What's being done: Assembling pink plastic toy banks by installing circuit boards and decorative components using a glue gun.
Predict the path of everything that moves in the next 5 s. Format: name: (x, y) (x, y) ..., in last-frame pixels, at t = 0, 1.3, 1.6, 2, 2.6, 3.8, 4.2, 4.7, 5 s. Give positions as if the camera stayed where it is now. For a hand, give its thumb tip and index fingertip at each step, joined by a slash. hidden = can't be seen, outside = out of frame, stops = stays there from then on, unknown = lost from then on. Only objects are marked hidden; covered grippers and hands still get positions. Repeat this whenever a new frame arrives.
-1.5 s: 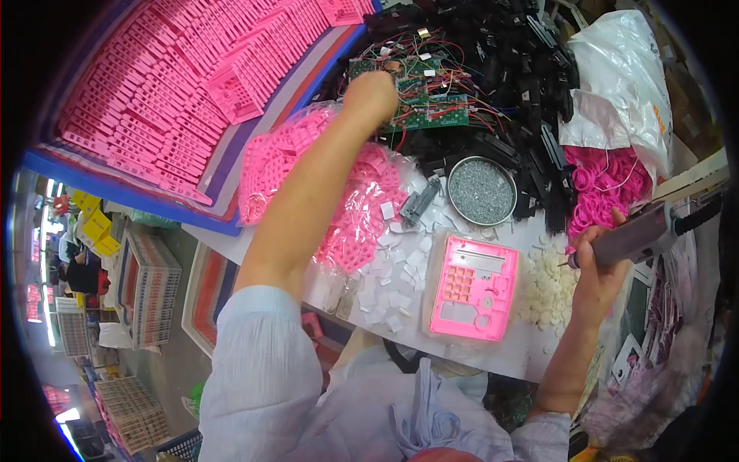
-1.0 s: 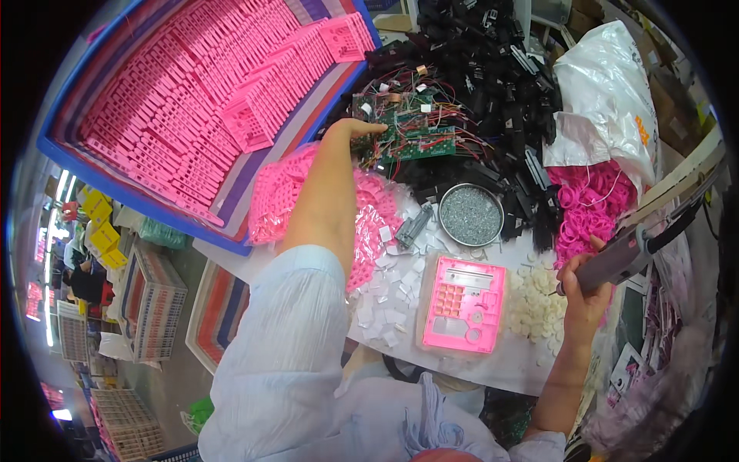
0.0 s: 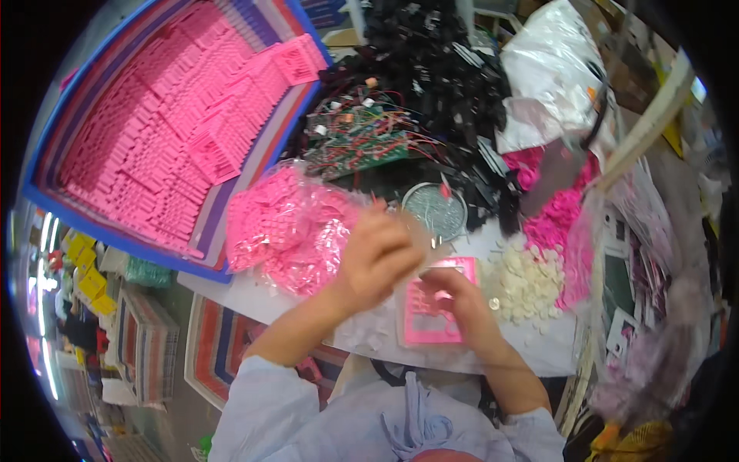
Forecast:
brown and green circuit board with wires: (416, 243) (376, 277) (406, 260) (420, 259) (389, 277) (421, 342) (441, 380) (415, 344) (401, 360)
left hand: (415, 259)/(421, 251) (415, 315)/(420, 291) (393, 291)/(372, 262) (400, 303)/(389, 272) (390, 289)/(397, 267) (414, 350)/(422, 340) (426, 384)/(433, 374) (407, 357)/(409, 350) (392, 368)/(394, 361)
right hand: (452, 300)/(441, 278) (405, 279)/(403, 257) (426, 268)/(428, 253) (442, 267)/(443, 251) (434, 282)/(431, 276) (546, 352)/(562, 328) (465, 400)/(456, 363) (454, 299)/(440, 296) (364, 257)/(365, 252)

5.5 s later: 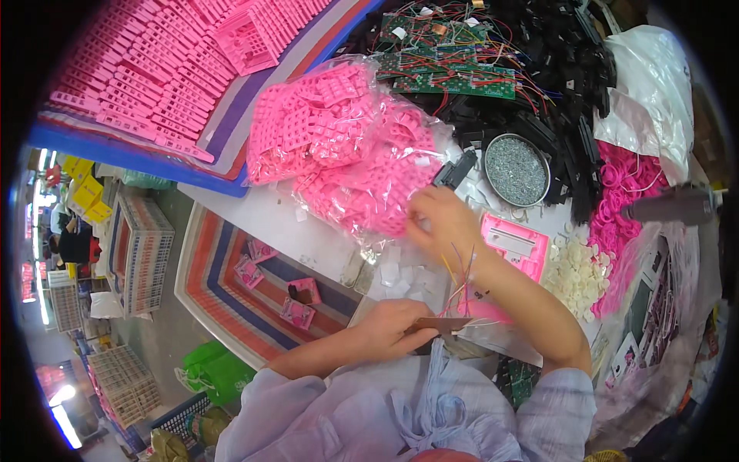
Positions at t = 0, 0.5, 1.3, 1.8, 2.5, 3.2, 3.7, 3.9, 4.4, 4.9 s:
gray electric screwdriver: (672, 207) (672, 207) (672, 207) (672, 207) (672, 207) (672, 207) (672, 207) (665, 171) (638, 301) (618, 331)
brown and green circuit board with wires: (441, 325) (463, 379) (475, 352) (484, 330) (492, 266) stops
pink plastic keypad: hidden (497, 305) (494, 279) (491, 264) hidden hidden hidden hidden hidden hidden
left hand: (431, 334)/(427, 328) (435, 375)/(455, 369) (449, 361)/(453, 348) (470, 341)/(476, 326) (450, 320)/(458, 288) (480, 281)/(487, 262) (513, 173)/(509, 172) (517, 163)/(508, 162) (505, 286)/(501, 282) (496, 307)/(500, 300)
right hand: (415, 224)/(417, 215) (501, 309)/(509, 309) (484, 301)/(486, 265) (512, 336)/(501, 308) (500, 267)/(505, 244) (489, 303)/(491, 269) (515, 291)/(516, 266) (662, 197)/(681, 185) (592, 291)/(599, 259) (562, 334)/(578, 309)

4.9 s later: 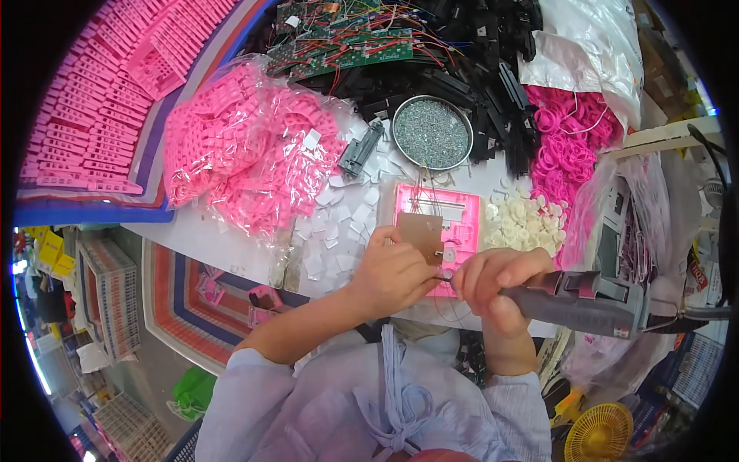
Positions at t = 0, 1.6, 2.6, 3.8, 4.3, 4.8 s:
gray electric screwdriver: (560, 300) (541, 248) (549, 264) (487, 224) (606, 126) (606, 126)
left hand: (432, 282)/(434, 274) (425, 167)/(422, 155) (406, 242)/(409, 236) (411, 287)/(412, 272) (407, 272)/(406, 265) (413, 264)/(414, 237)
right hand: (492, 309)/(508, 277) (470, 254)/(483, 225) (455, 278)/(466, 249) (398, 224)/(413, 210) (432, 251)/(427, 229) (426, 262)/(428, 251)

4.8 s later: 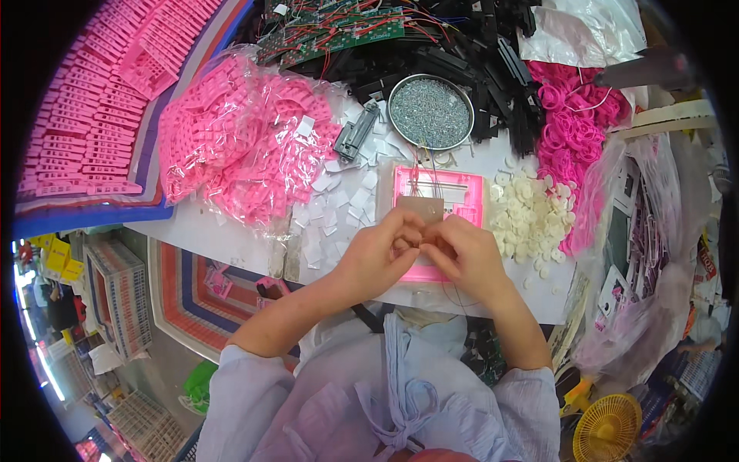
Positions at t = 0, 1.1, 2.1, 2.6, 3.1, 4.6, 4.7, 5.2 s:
left hand: (415, 250)/(416, 221) (412, 252)/(412, 243) (411, 250)/(419, 238) (408, 262)/(418, 252) (383, 277)/(379, 269) (440, 281)/(444, 272) (440, 280)/(445, 264) (439, 287)/(443, 275)
right hand: (429, 247)/(431, 236) (433, 247)/(440, 249) (423, 270)/(425, 263) (424, 272)/(421, 263) (425, 277)/(415, 254) (485, 277)/(487, 257) (491, 265)/(490, 249) (467, 284)/(467, 278)

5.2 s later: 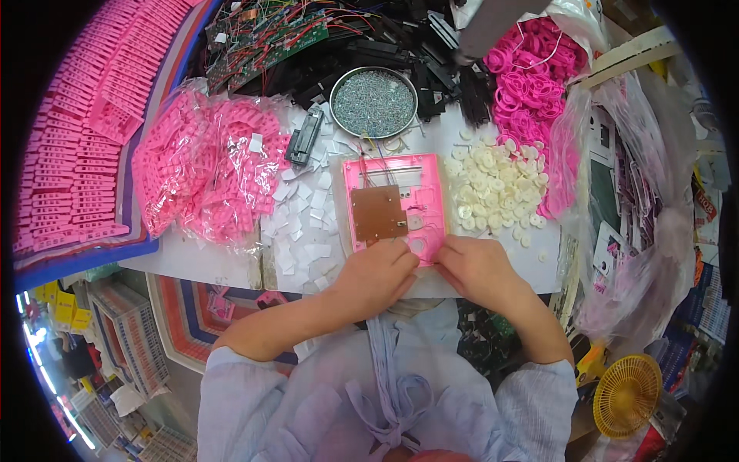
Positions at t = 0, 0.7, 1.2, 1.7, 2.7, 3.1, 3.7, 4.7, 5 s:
left hand: (412, 273)/(413, 260) (402, 279)/(432, 263) (407, 277)/(428, 258) (360, 164)/(350, 157) (377, 185)/(375, 178) (389, 186)/(388, 182) (410, 197)/(407, 193) (401, 181)/(395, 177) (401, 180)/(394, 176)
right hand: (442, 265)/(440, 259) (442, 266)/(435, 255) (430, 192)/(432, 176) (402, 171)/(402, 171) (421, 179)/(422, 175) (418, 219)/(422, 215) (417, 218)/(418, 210) (416, 193)/(419, 186) (425, 213)/(417, 200)

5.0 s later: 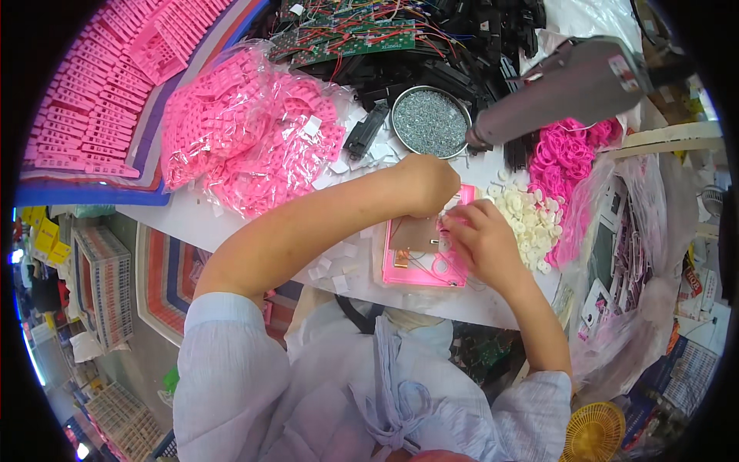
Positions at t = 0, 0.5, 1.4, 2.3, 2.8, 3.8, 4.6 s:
left hand: (436, 201)/(429, 195) (430, 202)/(425, 198) (432, 199)/(429, 191) (432, 209)/(432, 203) (422, 213)/(426, 203) (431, 200)/(430, 195) (415, 185)/(414, 175)
right hand: (453, 237)/(450, 223) (451, 240)/(446, 215) (453, 230)/(455, 214) (477, 217)/(483, 200) (483, 228)/(488, 212) (442, 239)/(442, 215) (434, 194)/(437, 181)

